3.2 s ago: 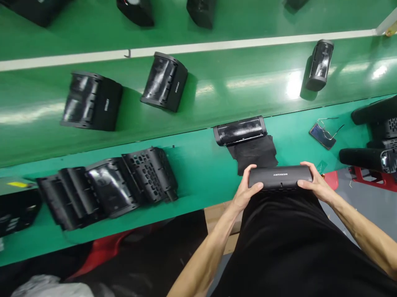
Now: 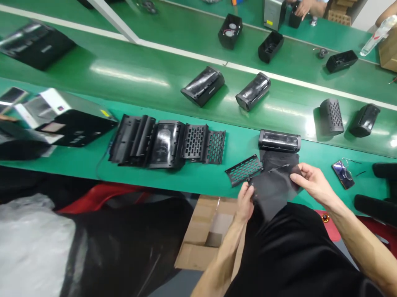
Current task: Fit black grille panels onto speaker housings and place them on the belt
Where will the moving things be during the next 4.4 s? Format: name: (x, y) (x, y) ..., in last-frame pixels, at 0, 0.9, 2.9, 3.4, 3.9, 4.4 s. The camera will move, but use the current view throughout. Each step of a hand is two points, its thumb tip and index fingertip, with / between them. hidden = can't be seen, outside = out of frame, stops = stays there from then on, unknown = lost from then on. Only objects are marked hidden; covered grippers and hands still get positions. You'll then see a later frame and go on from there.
black speaker housing: (365, 120) (365, 120) (365, 120) (374, 118) outside (348, 161)
black perforated grille panel: hidden (292, 183) (300, 178) (298, 166) (295, 154) (292, 156)
black mesh cloth sheet: (274, 190) (292, 184) (301, 178) (303, 161) (297, 151) (292, 156)
right hand: (290, 178)/(294, 181) (306, 183)/(307, 179) (321, 172)/(318, 174) (359, 132)/(380, 137) outside (355, 162)/(344, 149)

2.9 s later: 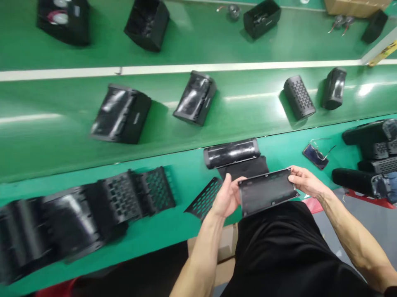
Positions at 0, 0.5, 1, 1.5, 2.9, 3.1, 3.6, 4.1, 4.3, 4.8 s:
black speaker housing: (334, 88) (335, 84) (375, 77) (303, 173) (262, 190) (268, 187) (299, 166) (274, 181) (272, 181) (280, 182)
black perforated grille panel: (268, 191) (263, 175) (249, 173) (252, 170) hidden hidden (288, 177) hidden hidden hidden
black mesh cloth sheet: (268, 192) (262, 178) (249, 172) (247, 176) hidden hidden hidden hidden hidden hidden
right hand: (288, 177)/(288, 175) (325, 103)/(347, 100) outside (315, 166)/(305, 142) (287, 207)/(294, 172) (292, 201)/(297, 169) (284, 205)/(299, 153) (293, 198)/(303, 158) (291, 198)/(300, 165) (300, 195)/(305, 168)

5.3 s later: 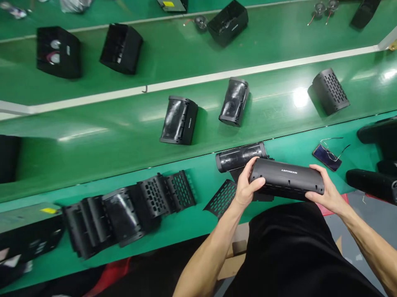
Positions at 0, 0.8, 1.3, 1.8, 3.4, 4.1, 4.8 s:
black speaker housing: (287, 179) (302, 97) stops
black perforated grille panel: (221, 198) (221, 203) (217, 211) (252, 202) (266, 207) (265, 198) (243, 185)
black mesh cloth sheet: (262, 196) (262, 196) (254, 186) (240, 238) (261, 219) (259, 207) (229, 186)
left hand: (263, 176)/(259, 155) (211, 203)/(211, 205) (205, 218)/(207, 210) (241, 200)/(247, 191) (247, 201)/(250, 189) (247, 196)/(250, 184) (231, 165)/(258, 181)
right hand: (306, 191)/(310, 166) (302, 127)/(305, 132) (284, 188)/(287, 191) (255, 222)/(262, 207) (283, 198)/(284, 190) (284, 186)/(291, 187) (259, 144)/(263, 144)

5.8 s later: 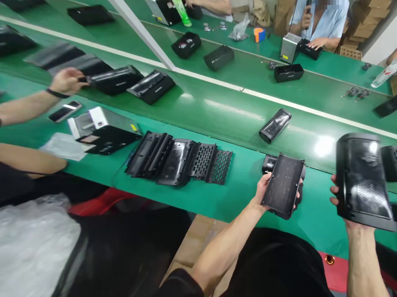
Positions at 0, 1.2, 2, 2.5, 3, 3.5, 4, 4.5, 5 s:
black speaker housing: hidden (311, 195) (314, 196) (310, 212) (316, 226) (319, 227) (323, 227) (315, 220) (327, 177)
black perforated grille panel: (283, 185) hidden hidden hidden hidden hidden hidden hidden (327, 178)
left hand: (271, 172)/(298, 181) (298, 204)/(303, 181) (290, 193)/(294, 169) (301, 224)/(300, 183) (293, 223)/(292, 188) (297, 227)/(295, 193) (300, 230)/(299, 195) (296, 219)/(291, 191) (280, 173)/(276, 170)

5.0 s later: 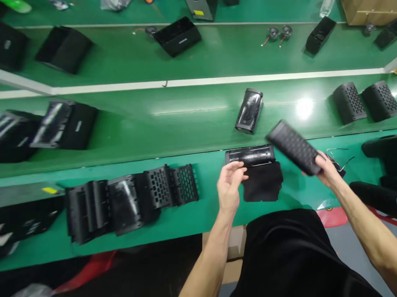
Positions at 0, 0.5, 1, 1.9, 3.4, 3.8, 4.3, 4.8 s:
black speaker housing: (295, 148) (306, 104) (320, 110) stops
black perforated grille panel: (295, 150) (308, 102) (322, 109) stops
black perforated grille panel: (185, 184) (185, 184) (186, 183) (254, 201) (272, 208) (272, 206) (272, 204) (271, 203)
black mesh cloth sheet: (262, 181) (262, 181) (257, 188) (233, 265) (270, 229) (271, 224) (272, 220) (270, 215)
right hand: (313, 155)/(308, 148) (319, 118)/(316, 122) (283, 188)/(286, 192) (264, 199)/(278, 201) (288, 196)/(296, 198) (291, 199)/(297, 197) (292, 197)/(297, 197) (292, 191)/(297, 194)

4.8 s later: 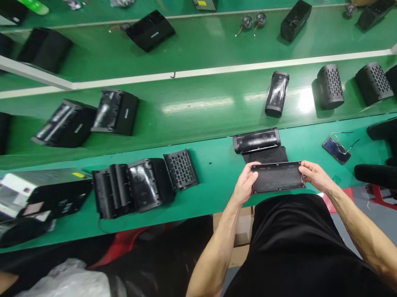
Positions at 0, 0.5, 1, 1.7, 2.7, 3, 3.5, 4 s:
black speaker housing: (277, 93) (277, 93) (276, 88) hidden (259, 183) (265, 169) (280, 163) (278, 164)
black perforated grille panel: (277, 177) (278, 180) (248, 167) (262, 158) hidden hidden hidden hidden
black mesh cloth sheet: (277, 178) (278, 180) (248, 167) (262, 158) hidden hidden hidden hidden
left hand: (259, 171)/(259, 165) (254, 152)/(273, 166) (236, 152)/(261, 161) (235, 156)/(266, 142) (259, 172)/(274, 148) (264, 163)/(273, 143) (256, 164)/(244, 117) (254, 165)/(249, 128)
right hand: (297, 167)/(302, 172) (293, 163)/(298, 166) (276, 101)/(277, 100) unknown

